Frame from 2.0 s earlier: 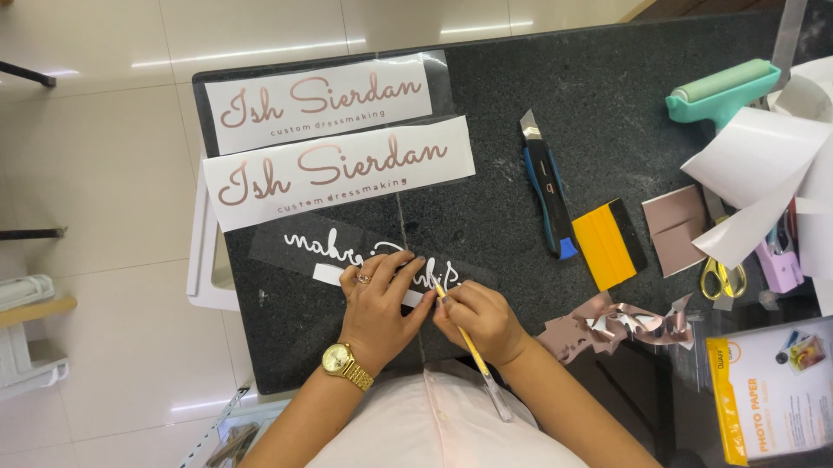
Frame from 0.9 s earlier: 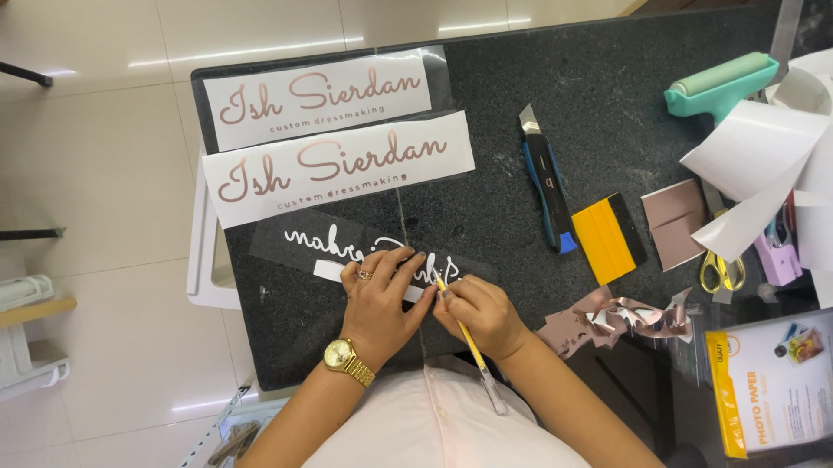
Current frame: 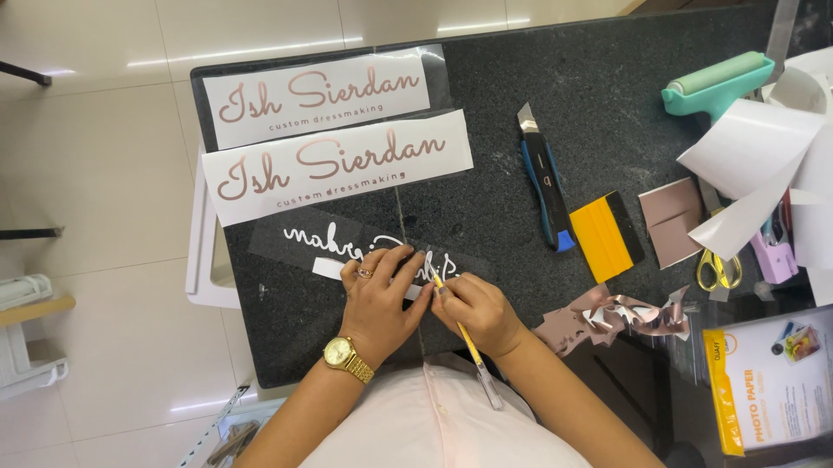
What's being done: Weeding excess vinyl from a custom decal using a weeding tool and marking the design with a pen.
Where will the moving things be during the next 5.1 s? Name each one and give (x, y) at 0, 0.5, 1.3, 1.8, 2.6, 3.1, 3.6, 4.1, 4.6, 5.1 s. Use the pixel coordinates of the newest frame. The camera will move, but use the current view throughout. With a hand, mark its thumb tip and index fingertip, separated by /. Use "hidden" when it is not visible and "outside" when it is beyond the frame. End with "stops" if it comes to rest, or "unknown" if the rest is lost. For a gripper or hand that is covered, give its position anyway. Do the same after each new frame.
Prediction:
yellow weeding pen: (469, 342) (469, 338) (455, 301) (527, 274) (604, 344) (645, 321) (475, 299) (459, 306) (514, 321) (497, 340)
clear decal sheet with white lettering: (372, 252) (372, 252) (372, 252) (372, 258) (404, 259) (424, 268) (412, 286) (375, 269) (380, 258) (380, 258)
left hand: (430, 283)/(424, 256) (430, 286)/(423, 256) (425, 286)/(420, 255) (431, 287)/(421, 256) (441, 310)/(446, 297) (430, 329)/(424, 327) (372, 334)/(365, 334) (420, 295)/(418, 269) (429, 288)/(427, 265) (429, 287)/(426, 278)
right hand: (437, 288)/(442, 298) (438, 286)/(443, 294) (425, 273)/(436, 274) (503, 235)/(504, 241) (597, 318)/(599, 320) (648, 292)/(632, 276) (460, 266)/(458, 272) (442, 284)/(453, 273) (475, 284)/(465, 263) (442, 294)/(448, 300)

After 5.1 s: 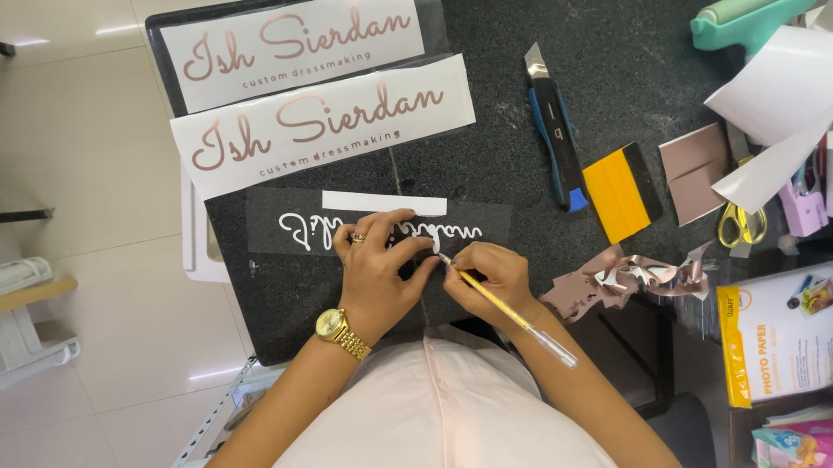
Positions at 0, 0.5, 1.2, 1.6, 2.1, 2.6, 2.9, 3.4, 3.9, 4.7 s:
yellow weeding pen: (506, 309) (496, 317) (499, 311) (520, 269) (557, 227) (506, 257) (562, 290) (624, 284) (679, 304) (496, 308)
left hand: (432, 257)/(429, 247) (433, 256)/(431, 252) (430, 260)/(430, 253) (427, 260)/(430, 240) (426, 264)/(429, 238) (427, 263)/(438, 231) (428, 263)/(434, 219) (430, 264)/(418, 241) (431, 265)/(413, 244) (432, 261)/(424, 251)
right hand: (447, 264)/(453, 270) (444, 265)/(448, 276) (445, 262)/(450, 271) (452, 248)/(455, 242) (522, 203)/(501, 193) (440, 232)/(459, 223) (503, 252)/(517, 251) (609, 276)/(621, 270) (624, 277)/(673, 264) (446, 251)/(451, 259)

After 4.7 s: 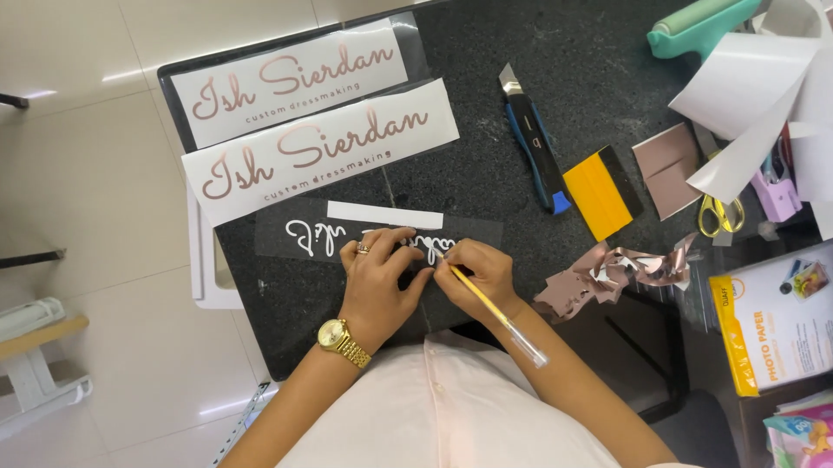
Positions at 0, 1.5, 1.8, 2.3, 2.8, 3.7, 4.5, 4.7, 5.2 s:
yellow weeding pen: (492, 308) (476, 311) (478, 309) (478, 310) (499, 285) (522, 284) (504, 300) (492, 293) (485, 295)
clear decal sheet with white lettering: (379, 241) (379, 241) (379, 241) (379, 241) (379, 241) (400, 237) (402, 228) stops
left hand: (428, 268)/(420, 258) (427, 268)/(428, 259) (423, 267)/(426, 261) (416, 257)/(426, 244) (412, 259)/(424, 241) (427, 255)/(430, 222) (426, 243)/(406, 209) stops
right hand: (441, 258)/(447, 265) (433, 259)/(439, 271) (435, 257)/(441, 269) (433, 257)/(439, 269) (445, 249)/(449, 254) (498, 251)/(502, 239) (452, 253)/(456, 243) (438, 245)/(445, 248) (435, 243)/(439, 252)

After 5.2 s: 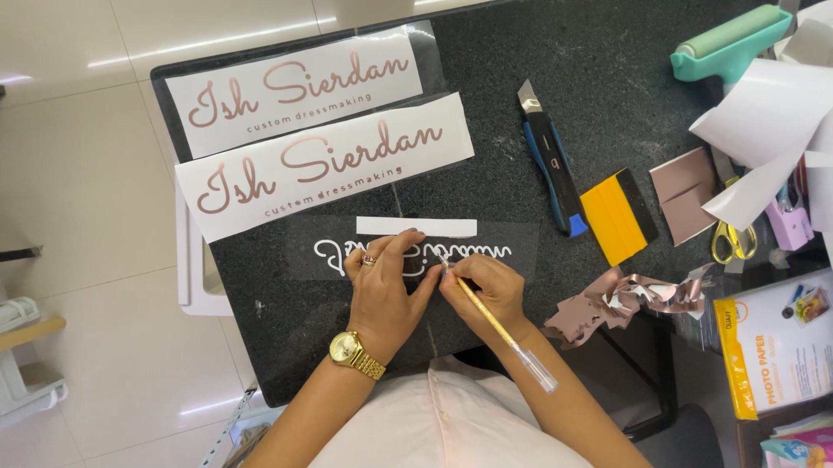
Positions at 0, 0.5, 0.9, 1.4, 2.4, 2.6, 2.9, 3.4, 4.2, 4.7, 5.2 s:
yellow weeding pen: (497, 325) (494, 324) (491, 326) (497, 324) (640, 366) (699, 347) (688, 366) (749, 364) (680, 379) (679, 382) (699, 390)
crumpled rose gold vinyl scrap: (626, 300) (626, 300) (626, 300) (626, 300) (626, 300) (626, 300) (629, 305) (646, 305) (652, 299) (663, 305) (652, 309)
left hand: (436, 267)/(416, 232) (435, 266)/(427, 238) (435, 266)/(425, 239) (436, 266)/(428, 240) (415, 271)/(417, 251) (535, 331)/(567, 291) (576, 341)/(602, 305) (594, 320)/(610, 306) (611, 317)/(608, 314) (610, 318)/(608, 317) (599, 323)/(606, 309)
right hand: (445, 268)/(450, 278) (445, 267)/(448, 278) (443, 269)/(448, 280) (445, 269)/(450, 279) (598, 304)/(603, 287) (645, 310)/(632, 293) (632, 313)/(631, 306) (672, 327)/(670, 319) (633, 325)/(635, 323) (631, 327)/(636, 324) (649, 331)/(655, 330)

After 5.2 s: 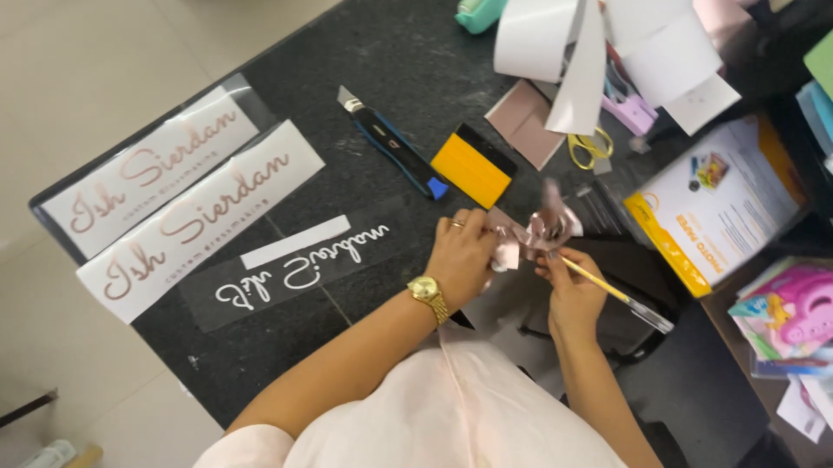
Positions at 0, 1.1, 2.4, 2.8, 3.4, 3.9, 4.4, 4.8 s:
yellow weeding pen: (608, 287) (514, 276) (505, 241) (601, 195) (458, 275) (451, 272) (428, 268) (401, 275)
clear decal sheet with white lettering: (302, 264) (302, 264) (304, 264) (326, 280) (323, 286) (315, 281) (292, 284) (284, 282)
crumpled rose gold vinyl scrap: (531, 233) (482, 257) (478, 251) (495, 238) stops
left hand: (494, 263)/(491, 248) (451, 254)/(444, 242) (448, 256)/(450, 243) (406, 250)/(417, 244) (399, 261)/(409, 256) (329, 290)/(324, 288) (271, 286)/(245, 273) (264, 296)/(270, 287)
right hand: (551, 253)/(557, 250) (483, 246)/(488, 250) (481, 218)/(494, 209) (549, 170)/(555, 155) (420, 252)/(442, 237) (427, 249)/(436, 239) (401, 228)/(384, 232) (378, 244)/(366, 242)

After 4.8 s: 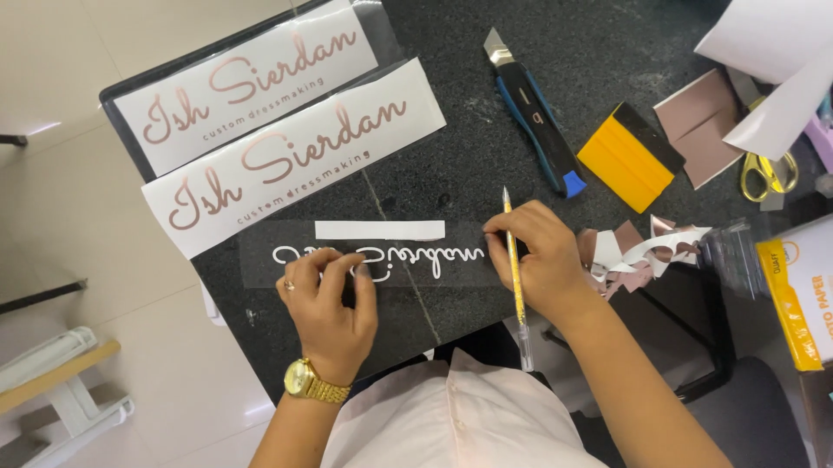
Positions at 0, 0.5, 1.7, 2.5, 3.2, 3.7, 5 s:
yellow weeding pen: (515, 277) (567, 256) (536, 288) (533, 301) (627, 360) (638, 356) (523, 279)
left hand: (356, 268)/(364, 258) (443, 273)/(441, 252) (448, 282)/(431, 260) (449, 281)/(432, 258) (448, 281)/(420, 261) (449, 280)/(418, 263) (445, 283)/(400, 246)
right hand: (491, 233)/(482, 229) (504, 207)/(495, 206) (460, 268)/(472, 277) (454, 275)/(469, 285) (586, 302)/(593, 303) (605, 287)/(609, 294) (453, 255)/(453, 251)

